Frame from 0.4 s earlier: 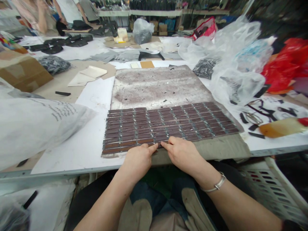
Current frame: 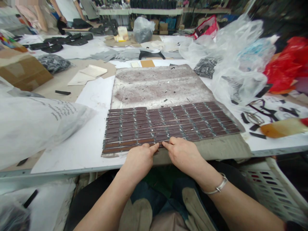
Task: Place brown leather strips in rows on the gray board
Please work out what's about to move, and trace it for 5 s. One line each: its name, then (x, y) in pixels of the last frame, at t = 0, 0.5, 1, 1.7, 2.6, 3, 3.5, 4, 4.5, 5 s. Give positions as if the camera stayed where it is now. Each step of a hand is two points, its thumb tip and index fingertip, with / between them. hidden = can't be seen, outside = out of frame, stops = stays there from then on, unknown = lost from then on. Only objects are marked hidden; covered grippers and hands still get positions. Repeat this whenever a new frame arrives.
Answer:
brown leather strip: (161, 146) (162, 145) (161, 144) (162, 144) (162, 145) (161, 145) (165, 145) (161, 144) (158, 143) (154, 145)
left hand: (150, 152)/(158, 144) (150, 152)/(159, 144) (144, 145)/(152, 139) (150, 150)/(159, 144) (153, 152)/(162, 145) (149, 149)/(157, 143) (152, 150)/(160, 143) (147, 148)/(157, 144) (142, 145)/(152, 141) (141, 142)/(149, 138)
right hand: (170, 148)/(164, 144) (172, 146)/(166, 144) (169, 139)/(172, 141) (170, 141)/(171, 144) (167, 141)/(170, 144) (168, 141)/(171, 144) (172, 137)/(177, 140) (172, 137)/(168, 137) (172, 144)/(165, 141) (169, 162)/(162, 145)

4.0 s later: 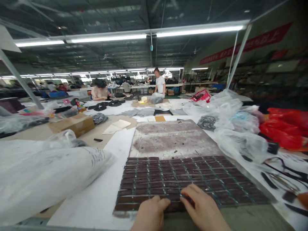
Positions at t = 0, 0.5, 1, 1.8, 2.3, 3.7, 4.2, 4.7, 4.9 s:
brown leather strip: (174, 207) (171, 204) (167, 207) (167, 207) (171, 209) hidden hidden hidden hidden
bunch of brown leather strips: hidden hidden hidden hidden hidden hidden hidden (158, 209) (163, 187)
left hand: (160, 210)/(170, 205) (155, 204)/(165, 200) (154, 200)/(162, 196) (156, 204)/(164, 199) (161, 212)/(171, 205) (161, 189)/(165, 185) unknown
right hand: (185, 197)/(182, 198) (187, 208)/(179, 203) outside/(176, 208) (181, 230)/(174, 205) (184, 227)/(176, 202) (183, 210)/(178, 208) unknown

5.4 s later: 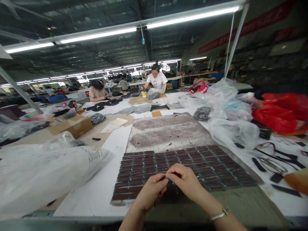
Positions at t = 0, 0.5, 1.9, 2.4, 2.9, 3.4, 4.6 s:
brown leather strip: (166, 176) (170, 172) (164, 174) (159, 181) (158, 186) (163, 186) (166, 187)
bunch of brown leather strips: (156, 196) (155, 184) (152, 178) hidden hidden hidden hidden
left hand: (168, 178)/(170, 182) (158, 166)/(166, 176) (162, 173)/(162, 178) (147, 176)/(150, 175) (149, 184)/(154, 184) (151, 192)/(162, 186) (154, 193)/(162, 186)
right hand: (168, 174)/(168, 178) (174, 172)/(171, 172) (168, 176)/(167, 179) (169, 179)/(172, 185) (166, 181)/(169, 188) (168, 182)/(169, 187) (172, 181)/(174, 186)

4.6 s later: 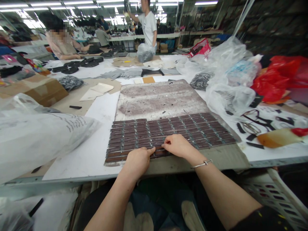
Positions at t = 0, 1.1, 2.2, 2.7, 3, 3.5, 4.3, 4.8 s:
bunch of brown leather strips: hidden hidden hidden (137, 139) (138, 140) (146, 146) (148, 137) hidden
right hand: (164, 144)/(166, 148) (169, 143)/(168, 144) (165, 149)/(158, 149) (163, 151)/(157, 151) (163, 151)/(157, 151) (160, 142)/(155, 137) (162, 134)/(162, 137) (163, 138)/(164, 142)

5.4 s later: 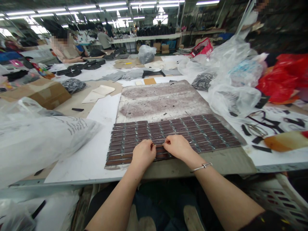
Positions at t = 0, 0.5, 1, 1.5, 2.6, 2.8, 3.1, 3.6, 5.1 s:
left hand: (154, 145)/(152, 149) (154, 146)/(152, 148) (144, 141)/(146, 140) (149, 152)/(155, 148) (150, 152)/(156, 148) (150, 152)/(156, 148) (150, 152)/(156, 149) (152, 151)/(158, 148) (139, 136)/(142, 135)
right hand: (166, 143)/(166, 146) (166, 143)/(166, 146) (166, 143)/(166, 145) (166, 142)/(167, 144) (166, 148)/(163, 149) (165, 147)/(164, 150) (166, 148)/(162, 148) (168, 148)/(161, 148) (215, 127)/(202, 114)

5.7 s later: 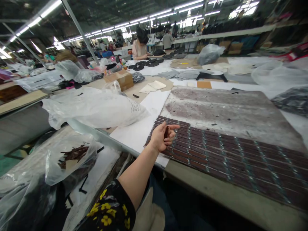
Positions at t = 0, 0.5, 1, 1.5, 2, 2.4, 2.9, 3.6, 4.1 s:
bunch of brown leather strips: (167, 132) (171, 143) (177, 143) hidden hidden hidden hidden hidden hidden
left hand: (168, 122)/(179, 127) (179, 139)/(182, 134) (185, 147)/(187, 140) (180, 142)/(178, 146) (177, 144)/(175, 146) (177, 144)/(175, 146) (177, 145)/(175, 146) (172, 146)/(177, 146) (172, 148)/(177, 148)

